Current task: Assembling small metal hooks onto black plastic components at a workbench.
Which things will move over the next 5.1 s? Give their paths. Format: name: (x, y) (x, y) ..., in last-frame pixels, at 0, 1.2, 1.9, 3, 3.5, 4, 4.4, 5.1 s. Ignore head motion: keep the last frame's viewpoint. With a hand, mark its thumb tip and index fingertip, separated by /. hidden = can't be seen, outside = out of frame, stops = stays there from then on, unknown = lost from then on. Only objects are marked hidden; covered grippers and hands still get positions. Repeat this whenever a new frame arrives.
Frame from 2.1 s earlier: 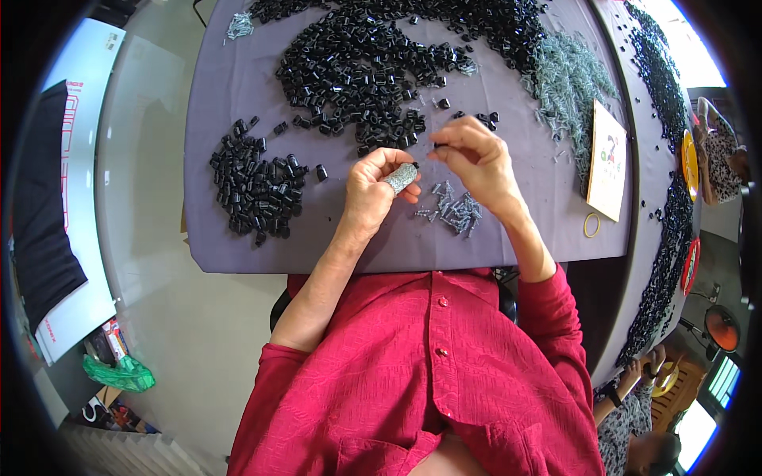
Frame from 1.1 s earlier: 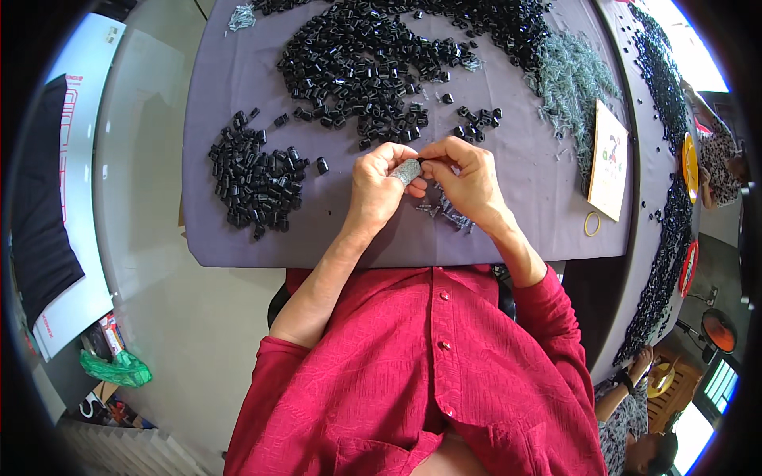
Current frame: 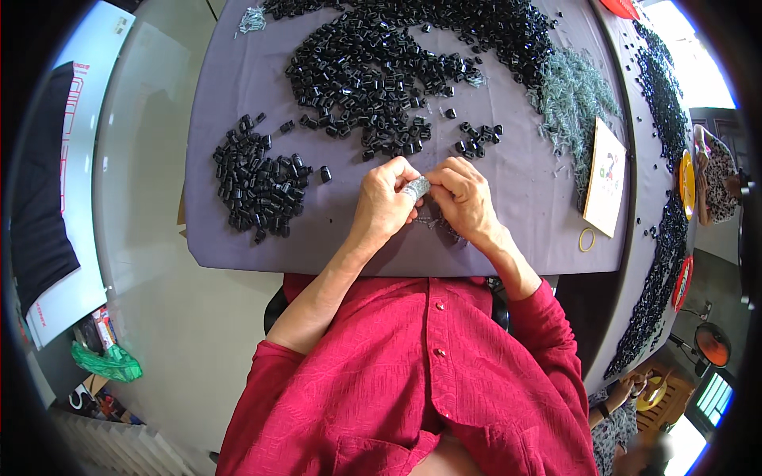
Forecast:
left hand: (418, 183)/(419, 185) (348, 172)/(343, 165) (398, 156)/(395, 142) (370, 151)/(367, 138) (366, 164)/(367, 151) (367, 164)/(367, 156) (402, 141)/(400, 126) (418, 116)/(419, 109)
right hand: (433, 189)/(427, 180) (428, 122)/(426, 122) (468, 164)/(468, 155) (457, 173)/(457, 166) (457, 174)/(457, 166) unknown

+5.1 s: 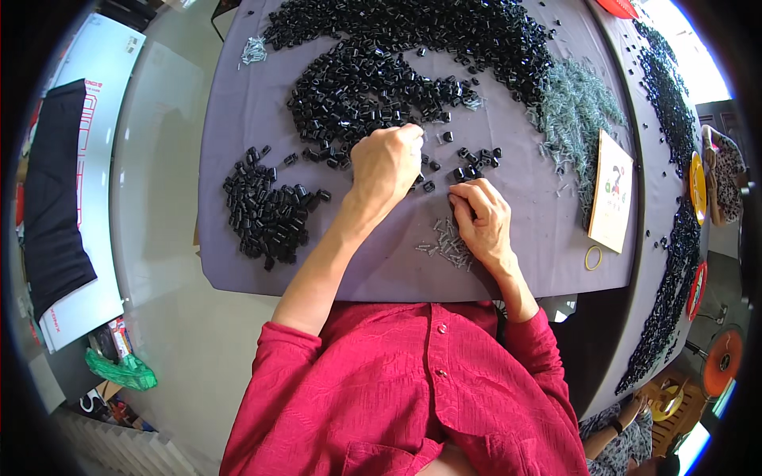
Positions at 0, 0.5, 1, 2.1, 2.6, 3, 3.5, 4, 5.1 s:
black plastic clip half: hidden hidden hidden (426, 209) (424, 207) (426, 208) (416, 200) stops
small metal hook: hidden hidden hidden (432, 211) (431, 207) (431, 207) (423, 199) (424, 197) hidden
black plastic clip half: hidden hidden hidden hidden hidden hidden hidden (434, 184) (422, 202)
left hand: (416, 143)/(418, 136) (414, 129)/(413, 126) (407, 129)/(406, 129) (419, 206)/(427, 203) (416, 207)/(425, 202) (418, 207)/(426, 203) (410, 202)/(416, 195) (409, 200)/(413, 191) (410, 205)/(419, 196)
right hand: (456, 199)/(456, 192) (455, 198)/(455, 191) (458, 196)/(455, 191) (437, 214)/(433, 204) (436, 210)/(437, 200) (438, 210)/(435, 200) (441, 205)/(439, 192) (439, 189)/(435, 180) (425, 207)/(421, 197)

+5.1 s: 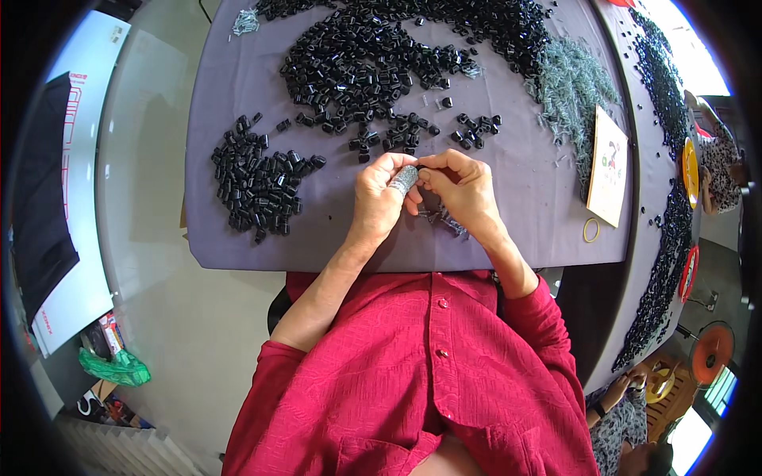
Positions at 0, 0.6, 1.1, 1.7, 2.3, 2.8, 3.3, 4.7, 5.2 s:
black plastic clip half: (416, 167) hidden hidden hidden hidden (321, 169) stops
left hand: (409, 172)/(418, 163) (417, 172)/(418, 167) (418, 176)/(417, 180) (417, 183)/(418, 176) (344, 167)/(339, 153) (370, 170)/(367, 163) (372, 164)/(368, 159) (394, 111)/(391, 104) (397, 105)/(396, 99)
right hand: (424, 173)/(421, 163) (432, 181)/(421, 162) (432, 180)/(427, 176) (433, 182)/(433, 176) (480, 145)/(478, 136) (456, 124)/(454, 118) (446, 112)/(445, 107) (493, 136)/(492, 132) (490, 136)/(490, 127)

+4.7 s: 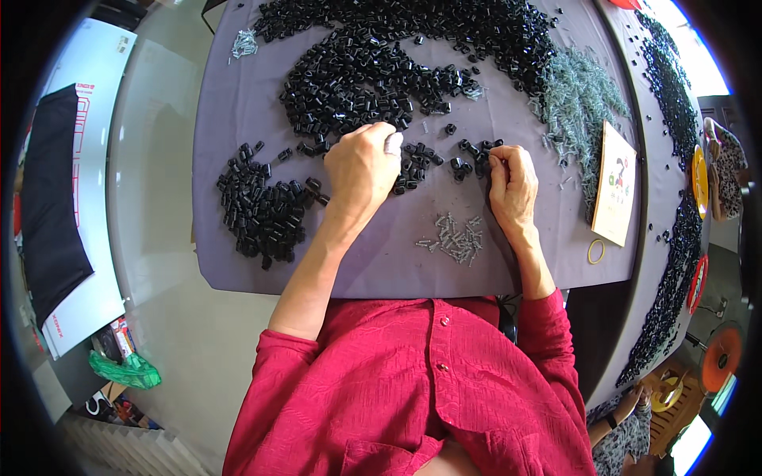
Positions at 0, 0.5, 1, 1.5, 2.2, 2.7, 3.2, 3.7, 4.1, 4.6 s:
black plastic clip half: hidden hidden (420, 184) (420, 193) (408, 207) (392, 192) (402, 190) (407, 188) (408, 189) (413, 190)
small metal hook: hidden hidden (432, 189) (425, 195) (409, 211) hidden hidden hidden (414, 187) hidden
black plastic clip half: hidden hidden hidden hidden hidden (410, 180) (423, 182) (423, 185) (424, 187) (422, 191)
left hand: (393, 137)/(390, 130) (397, 130)/(395, 124) (408, 181)/(419, 179) (410, 189)/(418, 187) (399, 207)/(409, 205) (383, 193)/(392, 193) (389, 192)/(400, 185) (395, 189)/(405, 187) (395, 188)/(405, 186) (402, 193)/(411, 187)
right hand: (495, 159)/(494, 155) (492, 159)/(492, 151) (436, 196)/(436, 188) (428, 201)/(426, 192) (414, 213)/(416, 203) (416, 187)/(412, 177) (421, 191)/(421, 176) (422, 191)/(424, 178) (424, 190)/(424, 179) (425, 196)/(421, 182)

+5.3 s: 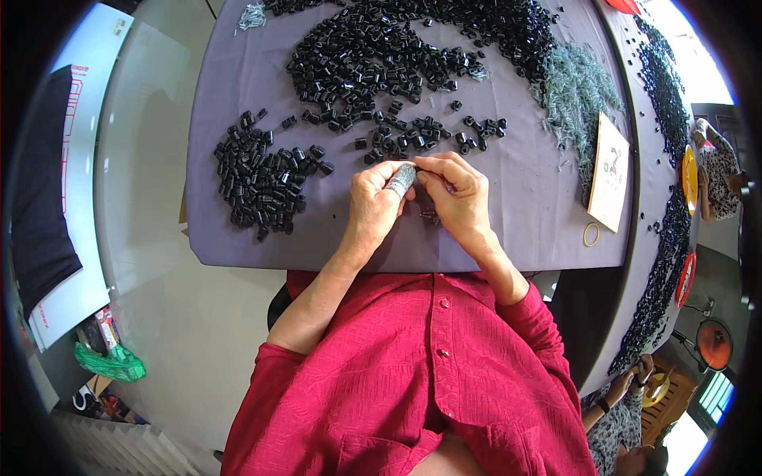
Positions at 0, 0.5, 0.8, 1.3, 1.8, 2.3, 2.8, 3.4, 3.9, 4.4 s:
left hand: (405, 173)/(417, 166) (408, 184)/(407, 182) (408, 184)/(403, 186) (402, 190)/(410, 182) (367, 187)/(365, 183) (352, 172)/(349, 162) (365, 161)/(366, 142) (362, 160)/(369, 142) (390, 153)/(395, 141) (409, 145)/(404, 143)
right hand: (423, 173)/(419, 161) (420, 188)/(409, 164) (417, 193)/(406, 167) (413, 194)/(409, 174) (436, 184)/(430, 170) (410, 145)/(406, 142) (396, 142)/(394, 140) (414, 141)/(412, 135) (411, 155)/(407, 144) (432, 152)/(423, 138)

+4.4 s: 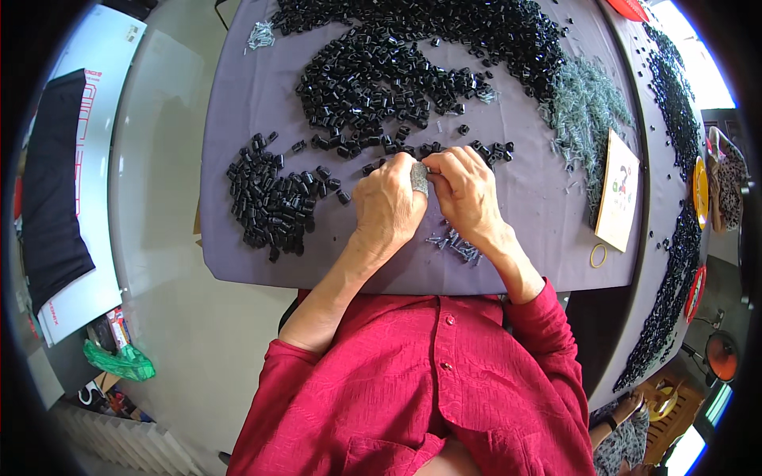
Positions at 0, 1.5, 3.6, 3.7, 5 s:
black plastic clip half: hidden hidden (412, 209) (412, 209) (398, 189)
left hand: (416, 171)/(411, 168) (441, 117)/(432, 113) (401, 212)/(408, 200) (400, 213)/(407, 200) (387, 191)/(392, 181)
right hand: (438, 177)/(430, 164) (504, 172)/(505, 164) (423, 210)/(419, 199) (421, 209)/(417, 200) (416, 191)/(413, 177)

